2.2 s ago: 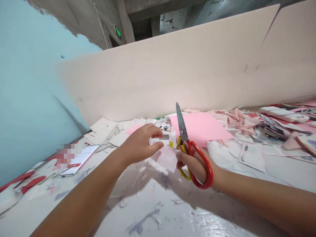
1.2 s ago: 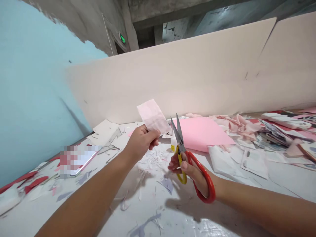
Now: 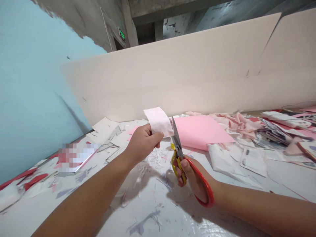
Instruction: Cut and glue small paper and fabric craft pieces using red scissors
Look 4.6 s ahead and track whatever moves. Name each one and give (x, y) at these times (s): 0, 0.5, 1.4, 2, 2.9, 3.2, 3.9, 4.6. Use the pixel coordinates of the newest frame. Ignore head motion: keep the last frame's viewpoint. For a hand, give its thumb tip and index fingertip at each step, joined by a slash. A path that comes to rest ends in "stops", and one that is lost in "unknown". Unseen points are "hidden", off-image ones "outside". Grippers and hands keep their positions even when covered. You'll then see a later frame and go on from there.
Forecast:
red and yellow handled scissors: (181, 157) (181, 158) (179, 156) (201, 128) (200, 126) (200, 126) (193, 130) (194, 129)
small pale pink fabric piece: (159, 122) (159, 122) (161, 124) (173, 134) (171, 140) (172, 142) (169, 145) (168, 138)
left hand: (160, 135)/(158, 141) (160, 136)/(157, 141) (161, 134)/(159, 137) (176, 141)/(175, 139) (163, 129)/(160, 131) (161, 132)/(161, 136) (165, 140)/(164, 140) (163, 145)/(160, 140)
right hand: (182, 160)/(178, 173) (180, 160)/(180, 174) (176, 161)/(178, 174) (185, 137)/(189, 141) unknown

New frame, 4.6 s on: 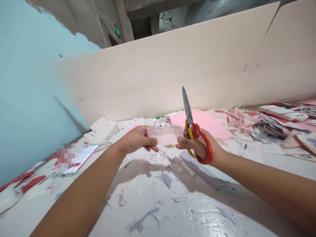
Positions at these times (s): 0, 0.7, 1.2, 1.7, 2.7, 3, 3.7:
red and yellow handled scissors: (192, 126) (195, 123) (188, 128) (189, 128) (188, 132) (191, 129) (187, 133)
small pale pink fabric piece: (165, 136) (167, 135) (167, 136) (167, 138) (164, 144) (167, 145) (167, 142)
left hand: (160, 143)/(157, 138) (159, 139)/(158, 138) (158, 137)/(156, 139) (158, 138)/(161, 136) (157, 130)/(160, 135) (162, 139)/(156, 140) (162, 131)/(158, 131)
right hand: (176, 140)/(186, 135) (180, 137)/(187, 135) (177, 145)/(187, 143) (176, 142)/(184, 142) (177, 148)/(181, 144) (178, 145)/(182, 144) (175, 145)/(182, 145)

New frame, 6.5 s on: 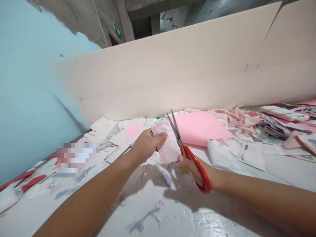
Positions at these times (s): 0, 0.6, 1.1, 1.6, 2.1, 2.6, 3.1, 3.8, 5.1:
small pale pink fabric piece: (167, 141) (166, 141) (166, 141) (169, 144) (172, 145) (173, 146) (171, 145) (169, 144) (164, 140)

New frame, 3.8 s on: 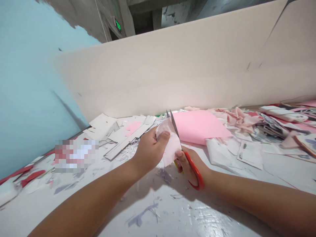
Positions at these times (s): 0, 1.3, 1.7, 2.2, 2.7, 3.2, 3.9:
red and yellow handled scissors: (182, 148) (183, 146) (194, 139) (193, 138) (196, 133) (182, 144) (181, 147)
small pale pink fabric piece: (169, 142) (164, 138) (172, 138) (162, 126) (165, 135) (150, 125) (155, 133)
left hand: (167, 132)/(164, 142) (165, 129)/(162, 134) (175, 140)/(174, 139) (169, 134)/(169, 140) (174, 141)/(173, 152) (160, 127)/(168, 137) (170, 134)/(177, 144)
right hand: (176, 150)/(179, 165) (180, 150)/(174, 157) (178, 145)/(177, 148) (179, 144)/(179, 143) (181, 142)/(180, 144) (176, 154)/(172, 155) (180, 150)/(174, 162)

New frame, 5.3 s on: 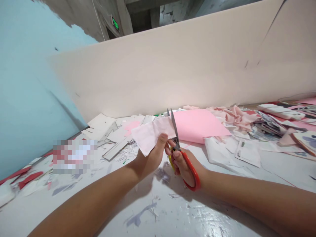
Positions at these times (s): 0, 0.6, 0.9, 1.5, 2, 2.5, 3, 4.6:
red and yellow handled scissors: (178, 147) (177, 146) (178, 144) (193, 129) (189, 131) (183, 140) (177, 148) (176, 148)
small pale pink fabric piece: (153, 134) (151, 133) (151, 132) (166, 136) (164, 126) (154, 116) (157, 115) (156, 118)
left hand: (167, 133)/(175, 144) (165, 131)/(174, 142) (160, 131)/(169, 149) (171, 142)/(161, 153) (169, 137)/(169, 142) (156, 125)/(150, 134) (158, 126)/(154, 136) (158, 125)/(156, 137)
right hand: (173, 151)/(174, 165) (170, 149)/(175, 167) (175, 148)/(174, 159) (178, 138)/(178, 142) (174, 142)/(174, 146) unknown

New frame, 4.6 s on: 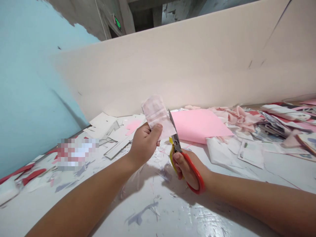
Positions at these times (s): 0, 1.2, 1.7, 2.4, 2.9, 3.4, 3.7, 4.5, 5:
red and yellow handled scissors: (178, 148) (197, 124) (191, 127) (199, 126) (197, 127) (181, 139) stops
small pale pink fabric piece: (159, 117) (176, 149) (170, 162) (170, 139) (165, 134) (157, 118) stops
left hand: (161, 124)/(158, 137) (171, 153)/(161, 153) (162, 164)/(154, 161) (160, 141)/(158, 138) (158, 135)/(160, 134) (150, 123)/(150, 125) (150, 123)/(147, 127) stops
right hand: (173, 153)/(179, 169) (181, 134)/(185, 139) (179, 141)/(180, 138) (184, 136)/(188, 133) (180, 135)/(185, 136) (180, 140)/(176, 152) (181, 142)/(175, 153) (179, 145)/(178, 156) (178, 145)/(180, 158)

